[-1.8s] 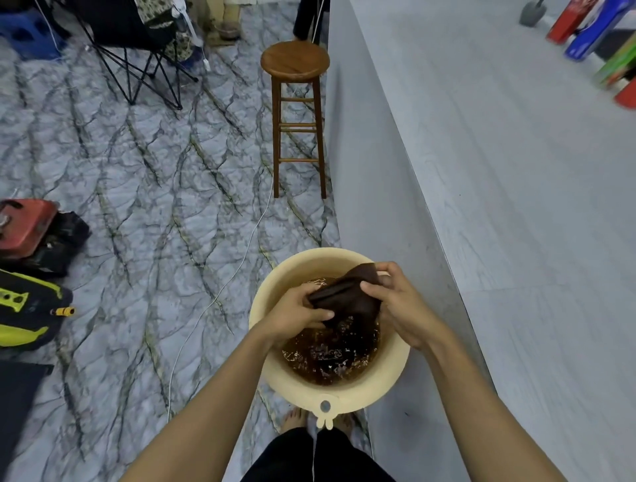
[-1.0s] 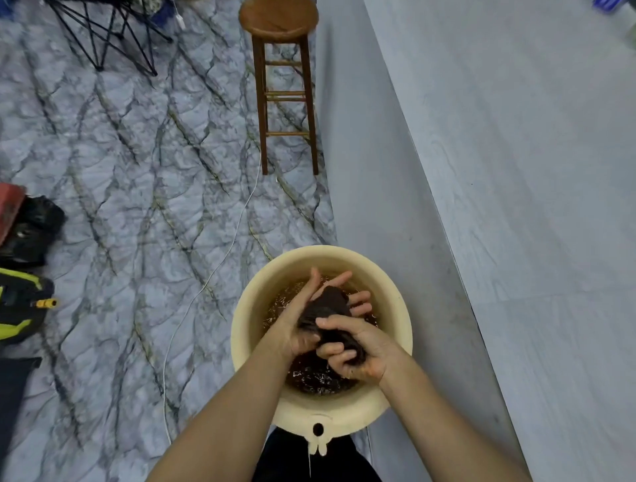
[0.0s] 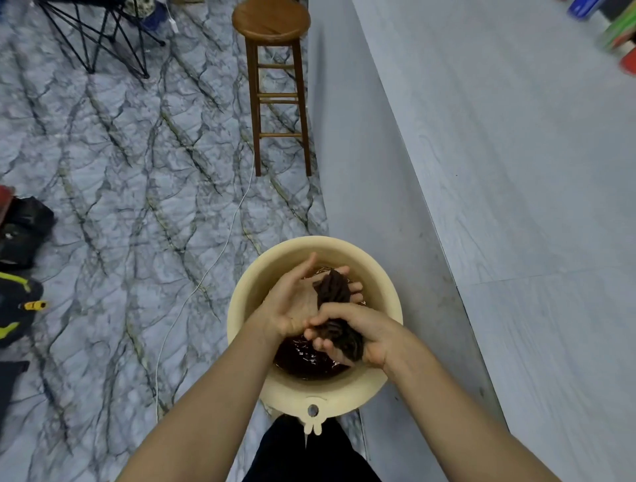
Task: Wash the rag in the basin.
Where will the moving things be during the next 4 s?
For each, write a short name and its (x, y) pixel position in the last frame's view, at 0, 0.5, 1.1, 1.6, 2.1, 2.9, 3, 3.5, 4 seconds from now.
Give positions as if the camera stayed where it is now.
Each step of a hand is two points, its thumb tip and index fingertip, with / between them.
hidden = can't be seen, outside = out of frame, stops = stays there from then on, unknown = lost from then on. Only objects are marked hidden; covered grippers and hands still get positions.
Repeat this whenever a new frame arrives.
dark brown rag: (336, 310) (323, 311) (323, 309) (322, 306) (322, 301) (323, 292) (321, 284) (341, 280) (560, 324)
left hand: (326, 256)/(356, 277) (336, 265)/(330, 284) (311, 251)/(350, 268) (321, 252)/(326, 275) (307, 265)/(319, 289) (318, 268)/(323, 267) (320, 268)/(324, 268) (340, 269)/(340, 255) (542, 310)/(551, 294)
right hand: (306, 328)/(305, 331) (309, 338)/(311, 330) (289, 318)/(310, 324) (306, 328)/(309, 330) (311, 334)/(313, 336) (328, 296)/(332, 282) (330, 293)/(335, 277) (350, 282)/(354, 266) (587, 356)/(611, 361)

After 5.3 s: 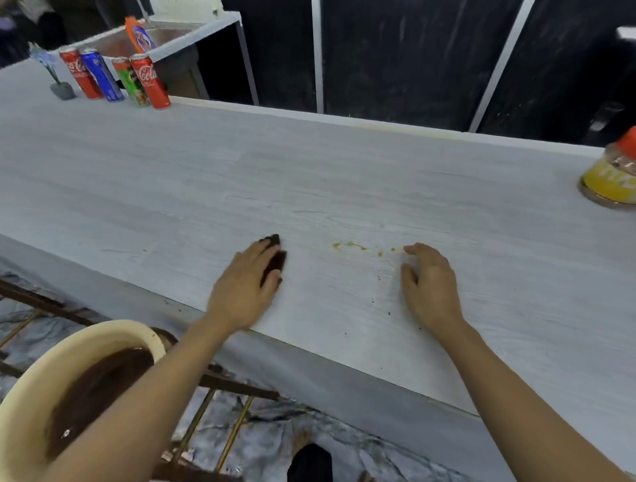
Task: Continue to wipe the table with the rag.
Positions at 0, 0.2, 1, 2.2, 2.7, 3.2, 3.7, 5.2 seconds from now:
dark brown rag: (270, 260) (272, 226) (335, 196) (398, 155) (480, 190) (549, 211) (539, 229) (414, 314)
left hand: (275, 269)/(272, 242) (289, 218)/(278, 201) (332, 206)/(338, 187) (399, 156)/(401, 141) (477, 197)/(490, 178) (552, 217)/(561, 198) (572, 231)/(562, 206) (366, 242)/(371, 237)
right hand: (410, 267)/(407, 249) (401, 257)/(401, 240) (421, 205)/(432, 198) (489, 227)/(499, 222) (576, 256)/(582, 246) (588, 252)/(590, 240) (625, 239)/(617, 231) (375, 300)/(400, 273)

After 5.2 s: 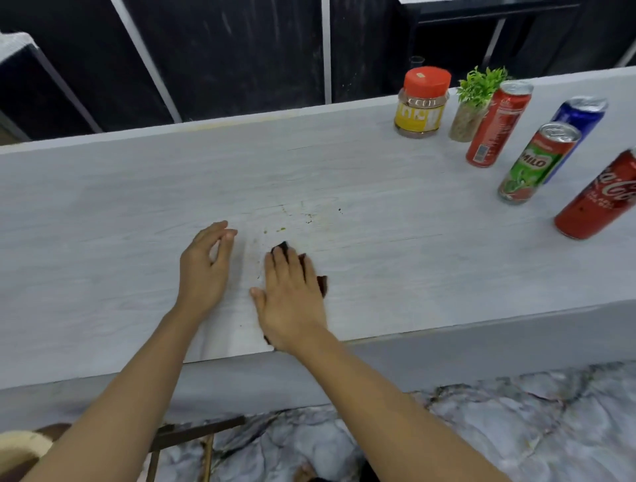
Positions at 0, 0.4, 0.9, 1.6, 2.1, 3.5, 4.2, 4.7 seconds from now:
dark brown rag: (296, 280) (328, 293) (380, 265) (340, 211) (313, 193) (165, 178) (147, 279) (127, 280)
left hand: (229, 234)/(235, 228) (165, 272)/(165, 255) (168, 267)/(166, 253) (195, 215)/(190, 202) (189, 206)/(184, 194) (103, 246)/(92, 234) (126, 288)/(132, 257) (101, 287)/(93, 278)
right hand: (256, 283)/(272, 250) (290, 282)/(323, 257) (354, 247)/(386, 230) (314, 198)/(338, 181) (294, 187)/(304, 173) (150, 190)/(154, 172) (185, 262)/(177, 249) (134, 266)/(141, 254)

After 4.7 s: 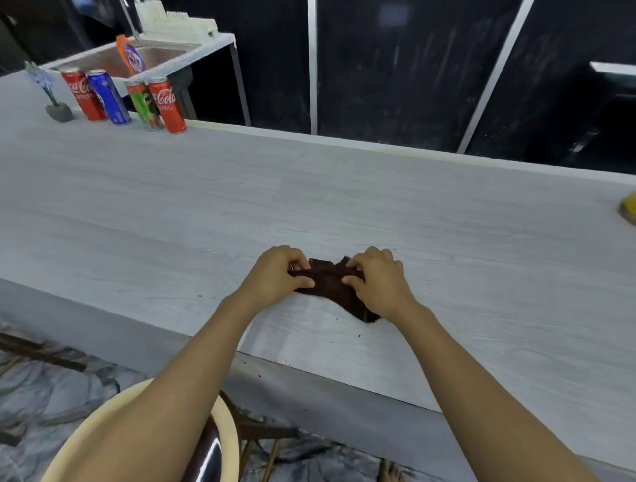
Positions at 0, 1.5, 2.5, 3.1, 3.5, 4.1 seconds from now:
dark brown rag: (334, 284) (282, 272) (271, 300) (389, 277) (351, 220) (422, 223)
left hand: (313, 283)/(311, 272) (284, 272)/(292, 251) (307, 302)/(280, 281) (420, 286)/(409, 258) (378, 220)/(368, 204) (445, 224)/(443, 207)
right hand: (345, 274)/(347, 263) (400, 315)/(400, 302) (466, 325)/(466, 298) (475, 274)/(476, 255) (471, 246)/(478, 234) (487, 241)/(488, 229)

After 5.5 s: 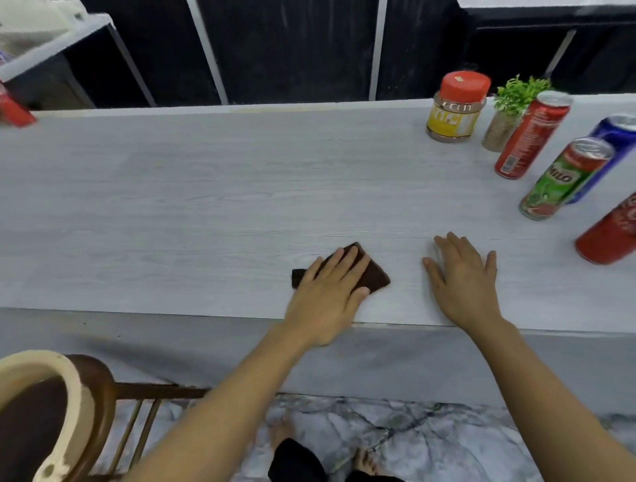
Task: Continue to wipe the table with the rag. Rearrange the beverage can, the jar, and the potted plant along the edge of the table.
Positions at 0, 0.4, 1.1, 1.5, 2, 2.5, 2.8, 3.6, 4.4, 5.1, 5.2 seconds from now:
dark brown rag: (344, 270) (320, 221) (438, 227) (435, 235) (406, 281) stops
green Milo can: (564, 179) (564, 179) (564, 179) (564, 179) (564, 179) (564, 179) (571, 172) (299, 100) (193, 100) (190, 105) (190, 105)
red Coca-Cola can: (610, 233) (610, 233) (610, 233) (610, 233) (610, 233) (610, 233) outside (366, 130) (230, 94) (225, 98) (225, 98)
left hand: (365, 287)/(365, 255) (341, 221)/(330, 201) (461, 239)/(461, 214) (458, 248)/(461, 224) (426, 302)/(439, 275) (536, 214)/(520, 177) (583, 210)/(560, 168) (314, 114)/(296, 98) (202, 107)/(189, 99) (274, 132)/(272, 114) (316, 137)/(316, 120)
right hand: (429, 259)/(440, 239) (440, 257)/(448, 239) (536, 248)/(523, 242) (529, 285)/(526, 271) (473, 270)/(479, 252) (602, 260)/outside (592, 224)/outside (344, 143)/(373, 126) (212, 104)/(235, 92) (310, 132)/(320, 120) (350, 139)/(361, 129)

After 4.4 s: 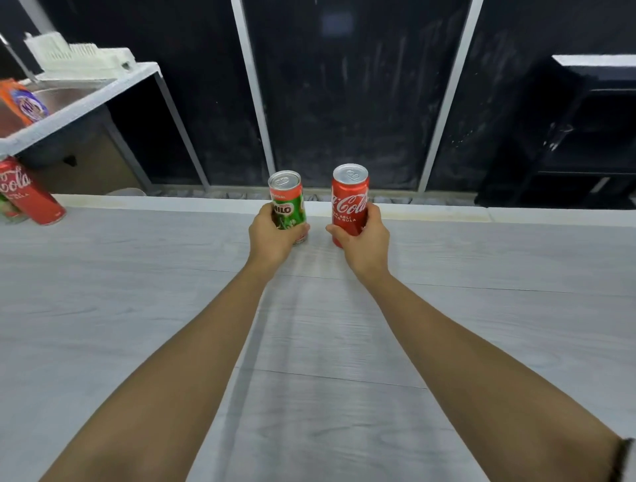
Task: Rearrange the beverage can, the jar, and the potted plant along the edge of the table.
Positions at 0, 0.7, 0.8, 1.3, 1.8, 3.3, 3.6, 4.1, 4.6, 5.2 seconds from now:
red Coca-Cola can: outside outside outside outside outside (410, 203) stops
blue Pepsi can: outside outside outside outside outside (479, 207) (473, 209) stops
jar with red lid and yellow label: outside outside outside outside outside outside outside outside outside (569, 211)
left hand: (310, 225)/(286, 208) (457, 298)/(455, 269) (546, 320)/(545, 290) outside outside (436, 243)/(401, 221) (585, 276)/(547, 242) outside outside (629, 252)/(543, 202)
right hand: (328, 224)/(359, 203) (526, 304)/(543, 284) (627, 339)/outside outside outside (471, 241)/(505, 216) outside outside outside (623, 241)/outside

